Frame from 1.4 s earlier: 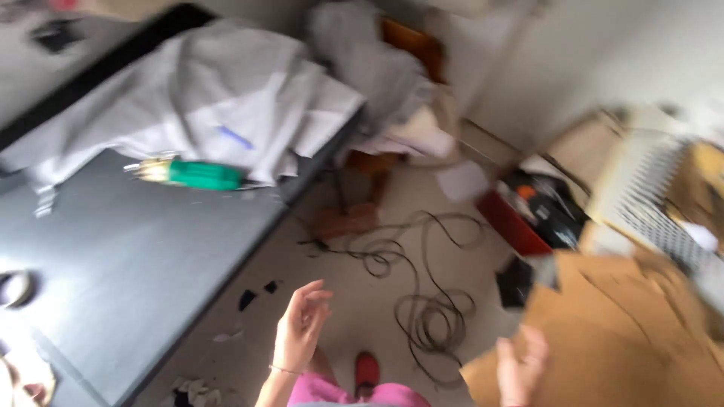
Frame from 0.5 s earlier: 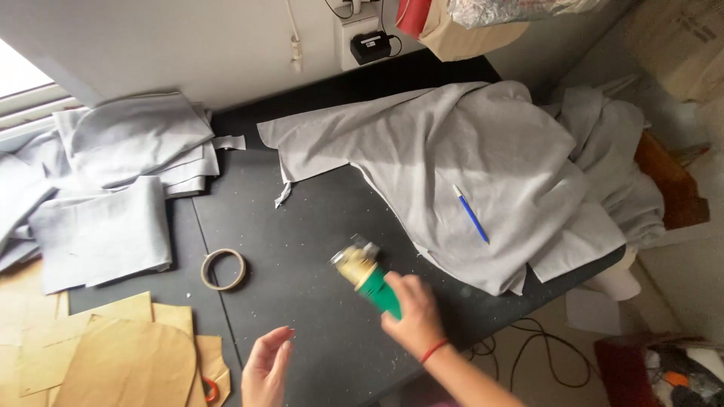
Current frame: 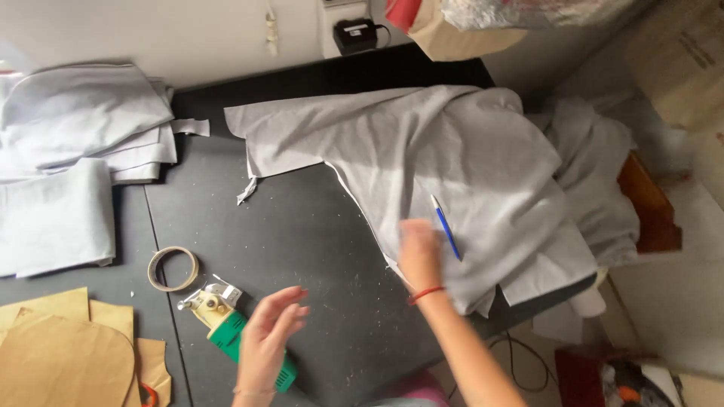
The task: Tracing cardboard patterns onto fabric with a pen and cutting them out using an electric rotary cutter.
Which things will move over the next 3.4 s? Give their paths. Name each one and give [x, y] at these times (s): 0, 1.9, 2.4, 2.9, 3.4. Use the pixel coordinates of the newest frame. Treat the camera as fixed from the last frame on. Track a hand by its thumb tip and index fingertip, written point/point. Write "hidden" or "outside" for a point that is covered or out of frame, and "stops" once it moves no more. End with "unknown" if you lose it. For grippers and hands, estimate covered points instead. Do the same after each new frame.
large gray fabric sheet: [441, 181] [528, 77] [435, 192] [440, 187] [434, 160]
blue and white pen: [446, 227] hidden hidden [588, 219] [601, 208]
left hand: [293, 306]/[299, 291] [277, 59]/[296, 47] [259, 217]/[265, 216] [358, 211]/[352, 195] [508, 129]/[501, 100]

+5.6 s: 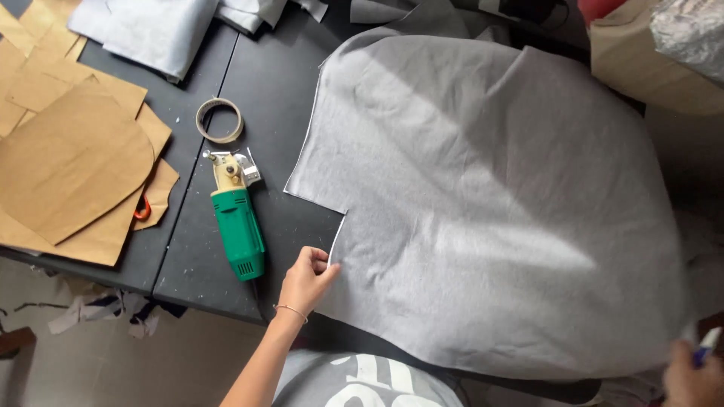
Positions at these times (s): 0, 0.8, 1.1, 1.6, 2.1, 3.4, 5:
large gray fabric sheet: [486, 209] [471, 204] [472, 213] [453, 243] stops
blue and white pen: [706, 346] [548, 374] [538, 403] [496, 305] [351, 271] [224, 266] hidden
rounded cardboard pattern: [74, 161] [74, 161] [74, 161] [74, 161] [74, 161] [10, 163] [75, 217]
large rounded cardboard pattern: [102, 232] [102, 232] [102, 232] [102, 232] [102, 232] [98, 164] [170, 224]
left hand: [336, 267]/[327, 262] [333, 287]/[322, 271] [326, 289]/[316, 267] [358, 294]/[369, 279] [156, 288]/[163, 271] [0, 235]/[14, 206] [13, 101]/outside
right hand: [681, 343]/[691, 363] [557, 382]/[551, 371] [551, 392]/[546, 389] [499, 290]/[472, 285] [341, 264]/[335, 255] [205, 266]/[215, 257] unknown

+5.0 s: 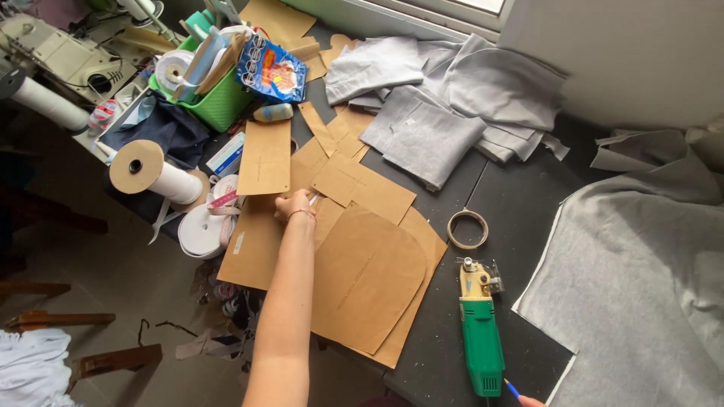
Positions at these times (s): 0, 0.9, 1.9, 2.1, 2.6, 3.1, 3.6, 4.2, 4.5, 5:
blue and white pen: hidden [529, 394] outside outside outside stops
long rectangular cardboard pattern: hidden [331, 251] [618, 395] [617, 393] [612, 385] [609, 385] [610, 386] stops
left hand: [310, 191]/[287, 196] [396, 337]/[362, 304] outside outside outside outside stops

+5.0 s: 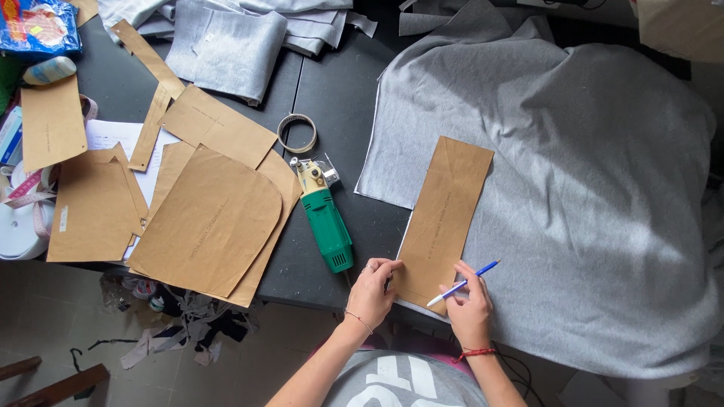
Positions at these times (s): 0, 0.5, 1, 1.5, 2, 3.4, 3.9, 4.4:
blue and white pen: [463, 284] [469, 288] [417, 289] [407, 290] [440, 277] [439, 169] [446, 161] [394, 165]
long rectangular cardboard pattern: [442, 224] [446, 225] [279, 168] [147, 190] stops
small rectangular cardboard pattern: [218, 127] [218, 127] [218, 127] [218, 127] [245, 88] [407, 141] stops
left hand: [386, 293]/[399, 264] [403, 282]/[386, 252] [252, 232]/[237, 212] [270, 185]/[268, 177] [239, 127]/[250, 115] [387, 200]/[408, 191] [392, 197]/[403, 199] [406, 215]/[406, 191]
right hand: [444, 289]/[455, 267] [449, 291]/[464, 270] [388, 287]/[399, 285] [386, 289]/[394, 285] [419, 264]/[421, 263] [422, 156]/[430, 153] [426, 148]/[436, 145] [377, 162]/[376, 163]

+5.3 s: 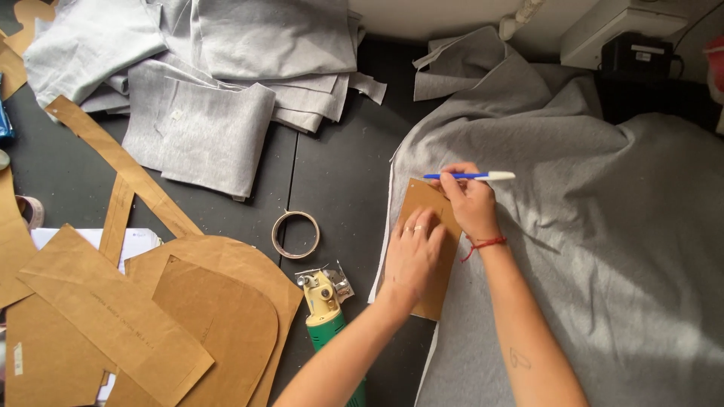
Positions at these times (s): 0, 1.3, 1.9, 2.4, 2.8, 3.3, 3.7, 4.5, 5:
green electric rotary cutter: [327, 329] [327, 329] [327, 329] [327, 321] [360, 391] [373, 393] [372, 379] [392, 290] [407, 230]
blue and white pen: [468, 176] [492, 372] [499, 347] stops
small rectangular cardboard pattern: [421, 249] [421, 245] [422, 246] [294, 173] [248, 174] stops
left hand: [436, 246]/[441, 231] [434, 286]/[452, 209] [441, 309]/[443, 257] [259, 222]/[231, 180] [284, 282]/[283, 288] [362, 300]/[358, 292] [342, 291]/[346, 304] [344, 308]/[338, 305] [331, 290]/[330, 294]
right hand: [441, 174]/[441, 171] [473, 355]/[475, 350] [386, 381]/[385, 357] [303, 334]/[331, 300] [336, 396]/[352, 371] [343, 381]/[370, 376] [344, 361]/[367, 358] [347, 268]/[382, 268] [377, 208]/[387, 218]

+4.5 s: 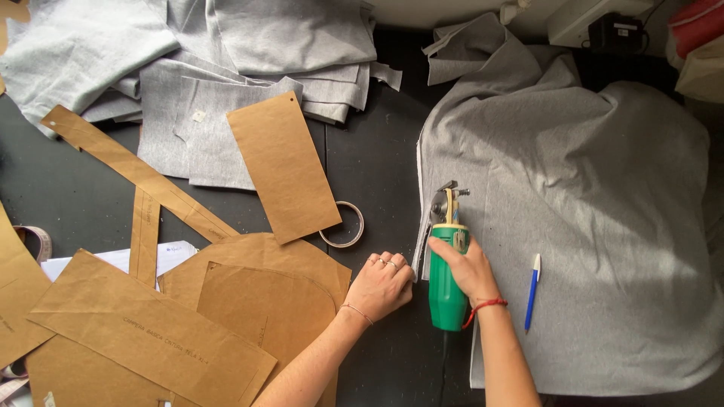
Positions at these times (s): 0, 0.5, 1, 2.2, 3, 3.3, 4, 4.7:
green electric rotary cutter: [447, 258] [452, 201] [487, 368] [514, 267] [554, 204] [554, 188] [493, 164] [474, 199]
small rectangular gray fabric piece: hidden hidden hidden [460, 227] [458, 220] [463, 220] [457, 220] [396, 230]
left hand: [406, 281]/[402, 279] [399, 265]/[398, 269] [437, 281]/[453, 276] [456, 296]/[472, 288] [431, 269]/[454, 271] [431, 268]/[456, 273] [429, 268]/[454, 272] [362, 177]/[369, 162]
right hand: [421, 239]/[441, 237] [437, 180]/[442, 189] [475, 365]/[478, 348] [490, 250]/[503, 246] [549, 221]/[546, 206] [560, 205]/[543, 192] [499, 180]/[495, 168] [473, 216]/[465, 184]

